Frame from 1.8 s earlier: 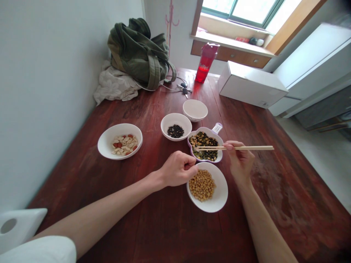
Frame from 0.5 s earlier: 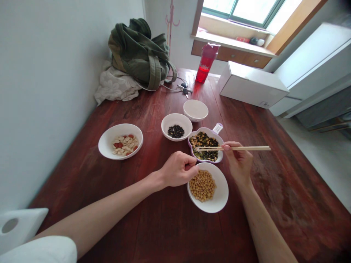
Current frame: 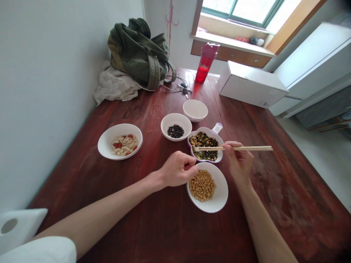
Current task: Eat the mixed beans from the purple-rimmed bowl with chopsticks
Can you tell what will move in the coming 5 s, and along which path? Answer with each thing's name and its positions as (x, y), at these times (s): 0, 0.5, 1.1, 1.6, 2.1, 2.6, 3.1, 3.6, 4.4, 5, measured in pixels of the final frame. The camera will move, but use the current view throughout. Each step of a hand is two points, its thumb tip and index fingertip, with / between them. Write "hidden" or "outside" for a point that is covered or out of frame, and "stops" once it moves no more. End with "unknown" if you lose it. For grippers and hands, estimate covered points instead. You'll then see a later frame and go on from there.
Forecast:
pair of wooden chopsticks: (234, 148) (232, 149) (234, 149) (236, 149) (237, 150) (237, 149) (234, 155) (245, 146) (242, 147) (242, 150)
right hand: (227, 146)/(224, 147) (224, 147)/(221, 148) (226, 146)/(223, 148) (228, 146)/(225, 149) (228, 147)/(225, 150) (228, 147)/(225, 150) (236, 150)/(232, 155) (238, 142)/(234, 145) (233, 143)/(230, 146) (231, 146)/(228, 150)

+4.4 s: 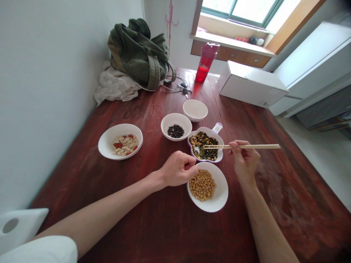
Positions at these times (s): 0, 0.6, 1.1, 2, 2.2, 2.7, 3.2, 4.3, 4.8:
pair of wooden chopsticks: (242, 147) (242, 149) (242, 150) (243, 149) (242, 149) (249, 147) (253, 146) (242, 147) (242, 148)
right hand: (233, 143)/(230, 145) (231, 146)/(228, 149) (231, 146)/(228, 150) (232, 145)/(229, 149) (231, 145)/(229, 150) (245, 143)/(241, 146) (249, 142)/(245, 144) (233, 144)/(230, 147) (232, 145)/(230, 148)

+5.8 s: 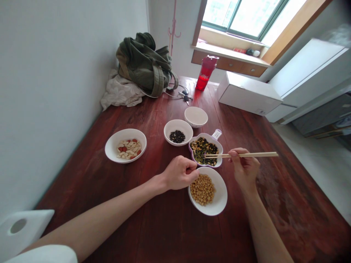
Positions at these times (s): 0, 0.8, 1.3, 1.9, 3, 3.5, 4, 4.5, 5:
pair of wooden chopsticks: (241, 155) (251, 155) (243, 156) (237, 154) (250, 152) (244, 154) (238, 155) (238, 155) (250, 155)
right hand: (232, 152)/(229, 154) (248, 151)/(243, 155) (242, 151)/(238, 155) (229, 152)/(226, 155) (238, 150)/(236, 153) (236, 150)/(233, 153) (229, 152)/(227, 155) (228, 153)/(226, 156) (244, 152)/(239, 155)

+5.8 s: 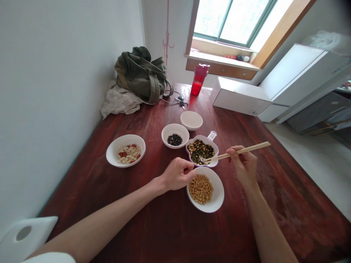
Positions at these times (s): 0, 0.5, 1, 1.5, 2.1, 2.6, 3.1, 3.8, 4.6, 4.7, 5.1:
right hand: (229, 151)/(228, 153) (225, 152)/(224, 154) (224, 152)/(223, 156) (224, 153)/(223, 157) (230, 152)/(227, 155) (225, 152)/(224, 156) (223, 154)/(222, 157) (223, 154)/(222, 159) (231, 151)/(228, 155) (226, 153)/(225, 156) (223, 153)/(222, 158)

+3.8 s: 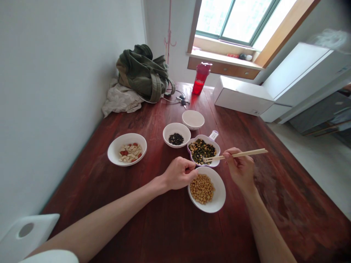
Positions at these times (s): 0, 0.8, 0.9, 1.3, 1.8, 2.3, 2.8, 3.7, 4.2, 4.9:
right hand: (225, 153)/(224, 159) (233, 151)/(230, 155) (228, 152)/(227, 156) (225, 153)/(225, 158) (226, 154)/(225, 157) (226, 155)/(225, 158) (225, 155)/(224, 159) (225, 155)/(223, 156) (223, 155)/(221, 155) (222, 157)/(220, 155)

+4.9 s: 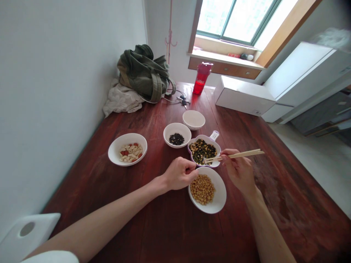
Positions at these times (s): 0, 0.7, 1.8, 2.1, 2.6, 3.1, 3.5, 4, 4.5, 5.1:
pair of wooden chopsticks: (234, 156) (234, 156) (234, 156) (234, 155) (234, 157) (241, 156) (244, 159) (238, 154) stops
right hand: (223, 157)/(221, 155) (224, 155)/(222, 156) (222, 156)/(221, 156) (223, 155)/(222, 156) (222, 156)/(221, 157) (229, 154)/(227, 156) (238, 157)/(234, 160) (227, 154)/(225, 156) stops

